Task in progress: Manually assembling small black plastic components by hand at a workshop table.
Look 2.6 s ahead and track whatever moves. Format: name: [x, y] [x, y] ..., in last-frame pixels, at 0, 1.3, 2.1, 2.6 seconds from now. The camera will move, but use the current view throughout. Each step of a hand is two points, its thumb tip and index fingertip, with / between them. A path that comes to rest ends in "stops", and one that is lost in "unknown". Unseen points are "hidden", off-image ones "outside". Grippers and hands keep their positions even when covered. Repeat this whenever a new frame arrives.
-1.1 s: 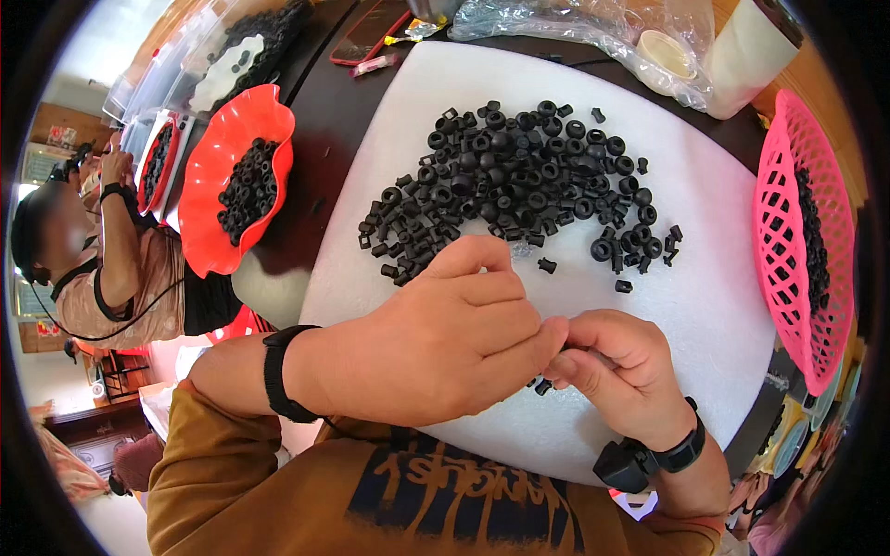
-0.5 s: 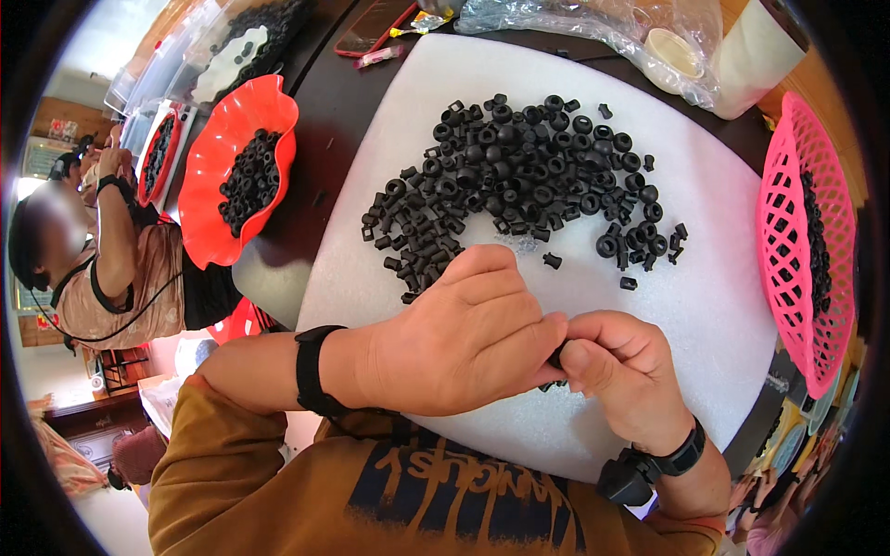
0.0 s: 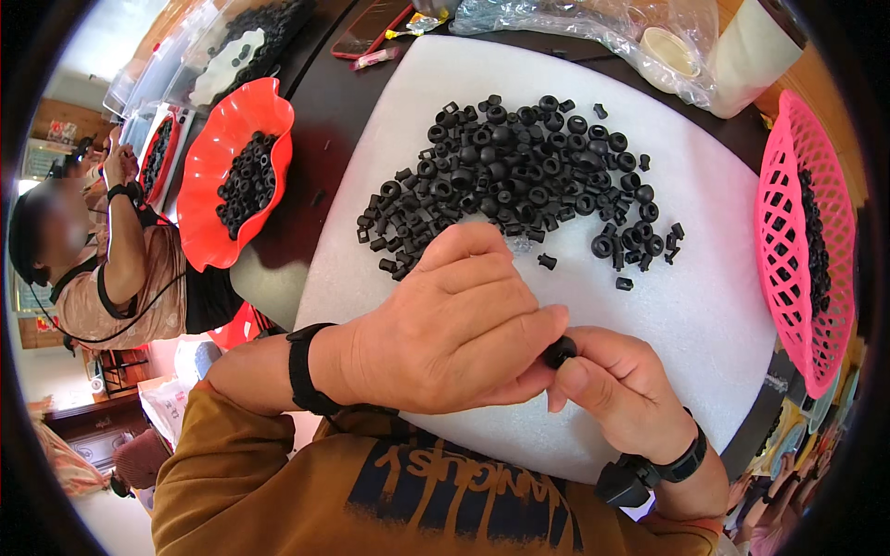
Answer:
small round black plastic component: [559, 352] [557, 361] [557, 364] [560, 373]
left hand: [546, 348]/[561, 311] [532, 354]/[559, 323] [545, 359]/[562, 326] [544, 359]/[560, 331]
right hand: [561, 376]/[526, 364] [551, 376]/[525, 366] [577, 363]/[528, 366] [565, 373]/[532, 360]

